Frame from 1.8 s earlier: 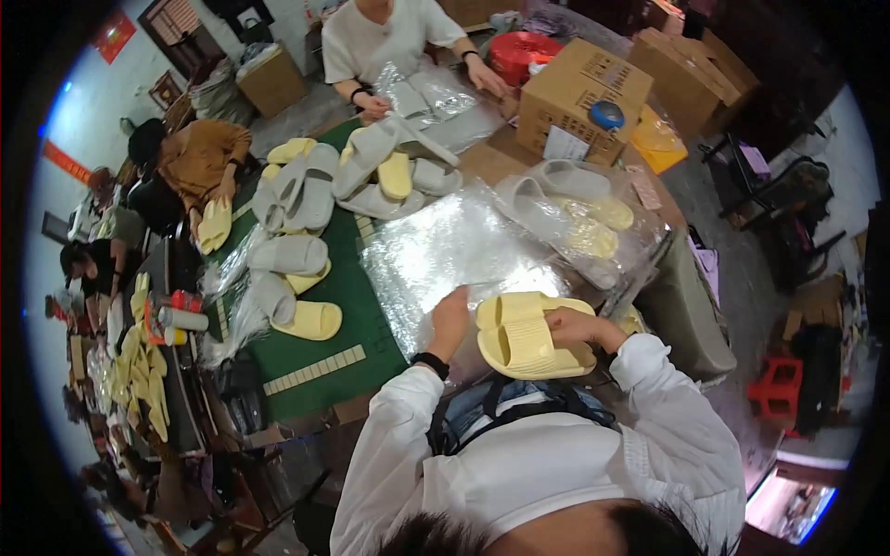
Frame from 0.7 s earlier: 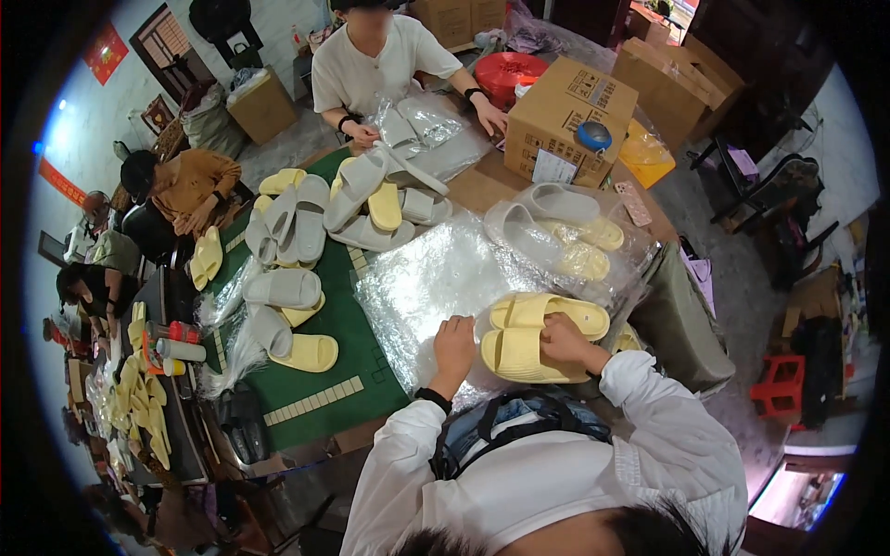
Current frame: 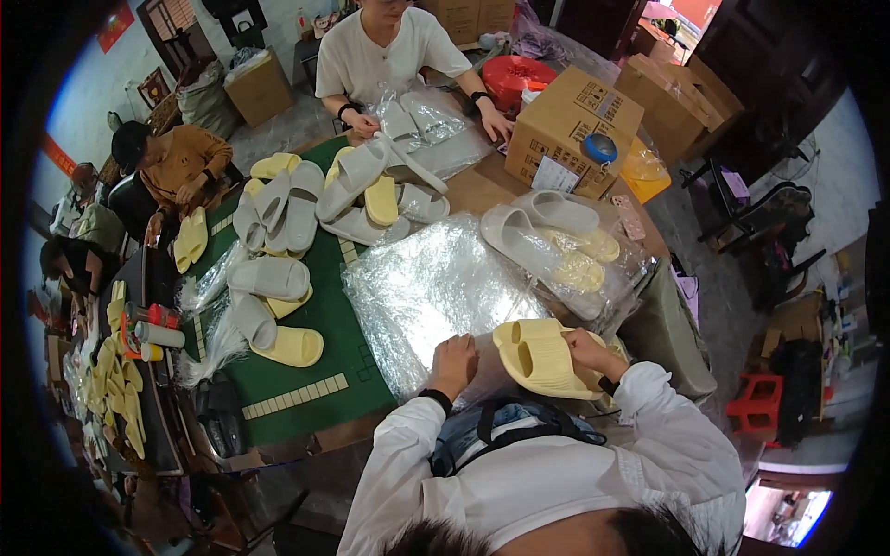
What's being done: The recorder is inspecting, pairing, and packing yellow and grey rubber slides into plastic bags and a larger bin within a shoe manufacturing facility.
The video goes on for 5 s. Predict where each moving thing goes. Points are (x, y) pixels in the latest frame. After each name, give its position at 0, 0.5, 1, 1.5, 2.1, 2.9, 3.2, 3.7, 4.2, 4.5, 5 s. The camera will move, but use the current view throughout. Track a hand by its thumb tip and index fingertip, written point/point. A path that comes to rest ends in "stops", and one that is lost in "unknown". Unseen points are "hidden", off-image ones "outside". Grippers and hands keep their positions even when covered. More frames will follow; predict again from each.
pair of yellow slides: (548, 357) (526, 357) (517, 335) (469, 316) (442, 294) (412, 305) (420, 319) (442, 297) (491, 221) (543, 220) (538, 219)
clear plastic bag: (442, 302) (444, 301) (443, 309) (452, 320) (436, 305) (415, 314) (423, 334) (445, 315) (496, 240) (551, 239) (547, 235)
left hand: (480, 353)/(473, 340) (454, 338)/(454, 331) (463, 337)/(461, 334) (458, 356)/(448, 332) (454, 387)/(434, 346) (451, 360)/(449, 326) (462, 375)/(467, 349) (445, 362)/(454, 353) (456, 365)/(456, 353) stops
right hand: (555, 350)/(552, 350) (530, 348)/(528, 349) (513, 349)/(515, 343) (478, 344)/(478, 331) (440, 314)/(444, 298) (474, 365)/(434, 309) (457, 344)/(438, 302) (501, 319)/(491, 294) (554, 248)/(543, 226) (587, 240)/(569, 222) (589, 258)/(577, 244)

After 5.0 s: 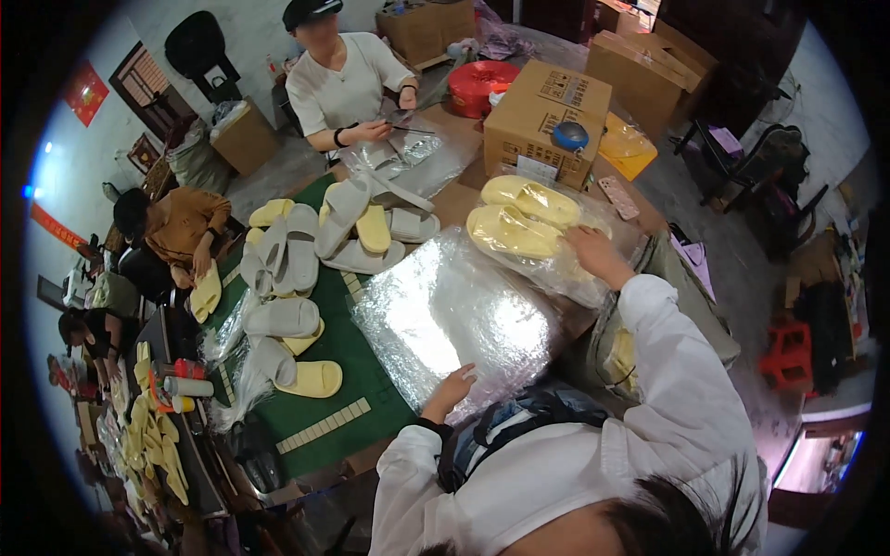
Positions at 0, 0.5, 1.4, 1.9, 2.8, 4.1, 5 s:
pair of yellow slides: (523, 218) (549, 221) (541, 223) stops
clear plastic bag: (534, 232) (556, 234) stops
pair of grey slides: (278, 336) (278, 336) (278, 336) (275, 332) (302, 327) (461, 313) (488, 334)
left hand: (474, 377)/(474, 365) (476, 375)/(474, 364) (371, 376)/(356, 363) (290, 346)/(260, 341) (310, 317)/(300, 311) (487, 397)/(482, 392) (483, 398)/(481, 378)
right hand: (579, 247)/(564, 235) (619, 254)/(598, 240) (567, 259)/(550, 247) (500, 394)/(491, 387) (507, 408)/(501, 399) (495, 297)/(493, 265) (513, 327)/(504, 320)

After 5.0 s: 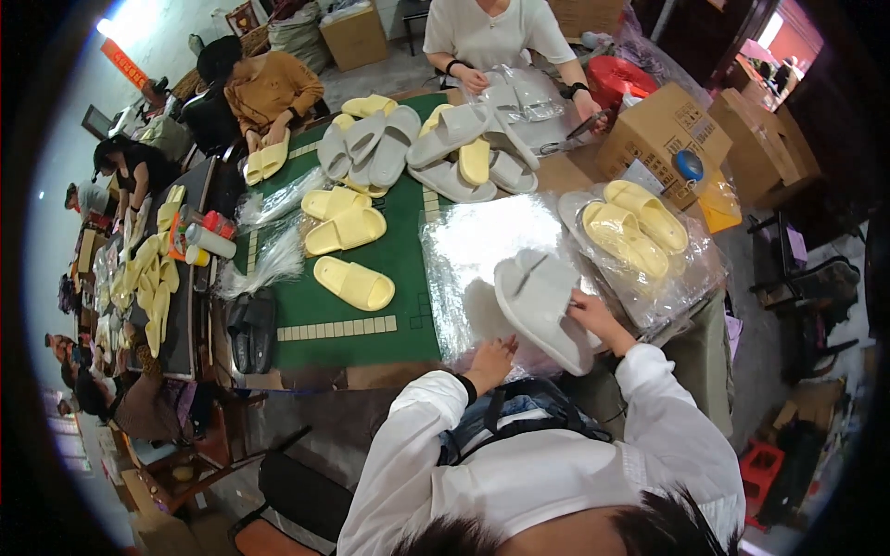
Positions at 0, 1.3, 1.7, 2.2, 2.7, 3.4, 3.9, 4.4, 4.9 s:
pair of grey slides: (542, 306) (510, 272) (509, 256) (496, 269) (520, 277) (706, 380) (706, 410) (702, 393) (705, 394)
clear plastic bag: (501, 289) (488, 285) (499, 272) (494, 282) (512, 288) (714, 385) (716, 424) (709, 403) (710, 401)
left hand: (506, 364)/(512, 345) (491, 337)/(510, 316) (470, 342)/(474, 296) (468, 339)/(463, 319) (530, 337)/(537, 340) (614, 423)/(650, 400) (614, 412)/(637, 401) (604, 412)/(602, 410) (604, 408)/(609, 404)
right hand: (569, 309)/(563, 299) (518, 319)/(525, 302) (506, 280)/(519, 259) (516, 349)/(520, 336) (530, 339)/(545, 291) (724, 439)/(730, 437) (709, 445)/(715, 441) (706, 428)/(715, 421) (707, 423)/(718, 421)

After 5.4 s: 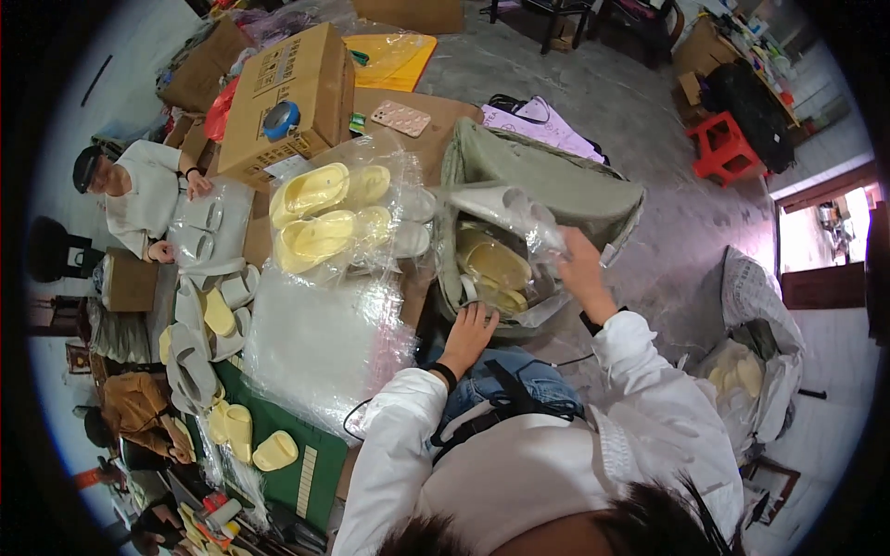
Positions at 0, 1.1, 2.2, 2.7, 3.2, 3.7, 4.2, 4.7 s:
pair of yellow slides: (313, 217) (313, 217) (520, 202) (514, 226) (504, 258) (501, 279) hidden hidden
clear plastic bag: (335, 214) (335, 214) (529, 216) (515, 233) (507, 264) (504, 284) hidden hidden
pair of grey slides: (503, 213) hidden (402, 290) (402, 290) (402, 290) (402, 290) hidden hidden
clear plastic bag: (515, 224) hidden (390, 306) (390, 306) (390, 306) (390, 306) hidden hidden
bagged pair of grey slides: hidden hidden (299, 241) (299, 241) (299, 241) (299, 241) (293, 246) (256, 265)
left hand: (487, 331)/(495, 313) (479, 331)/(487, 310) (479, 320)/(479, 318) (491, 327)/(491, 316) (491, 318)/(490, 321) (496, 314)/(495, 314) (487, 327)/(491, 310) (486, 330)/(492, 321)
right hand: (555, 252)/(561, 231) (353, 232)/(334, 187) (583, 234)/(589, 226) (509, 265)/(515, 260) (508, 290)/(511, 293) (505, 273)/(505, 271) (333, 279)/(308, 248) (325, 248)/(309, 233)

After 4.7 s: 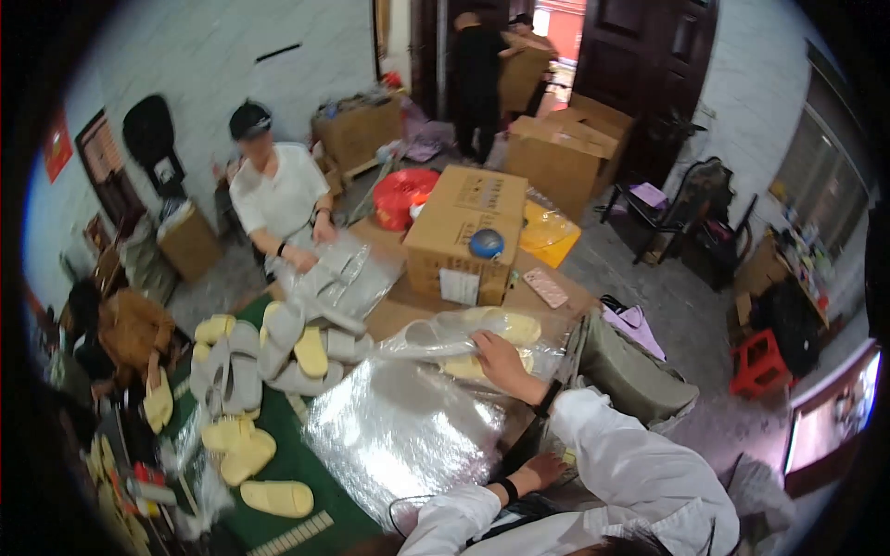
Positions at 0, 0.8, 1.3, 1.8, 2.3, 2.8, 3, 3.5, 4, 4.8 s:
bagged pair of grey slides: (445, 338) (622, 401) (594, 391) (617, 403) stops
bagged pair of yellow slides: (495, 345) (495, 345) (495, 345) (495, 340) (525, 336) (605, 396) (592, 396) (617, 406) (611, 417) (600, 424)
right hand: (484, 357)/(478, 338) (614, 426)/(624, 413) (572, 417)/(575, 403) (499, 369)/(492, 344) (587, 325)/(585, 313) (633, 414)/(636, 398) (606, 422)/(602, 398) (632, 408)/(630, 403) (617, 425)/(617, 419) (582, 453)/(567, 420)

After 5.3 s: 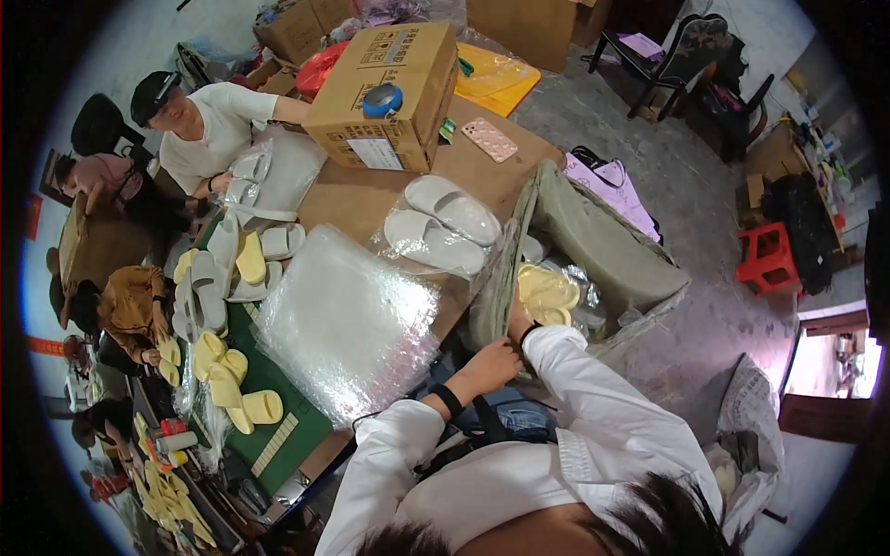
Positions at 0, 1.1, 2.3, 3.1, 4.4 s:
bagged pair of yellow slides: (547, 296) (497, 348) (497, 348) hidden hidden
bagged pair of grey slides: (441, 227) (432, 230) (587, 294) hidden hidden
left hand: (505, 377)/(512, 370) (501, 373)/(504, 366) (542, 380)/(537, 379) (363, 375)/(354, 359) (277, 408)/(265, 408)
right hand: (504, 328)/(493, 303) (451, 228)/(475, 199) (598, 310)/(601, 308) (443, 255)/(448, 240) (337, 407)/(327, 397)

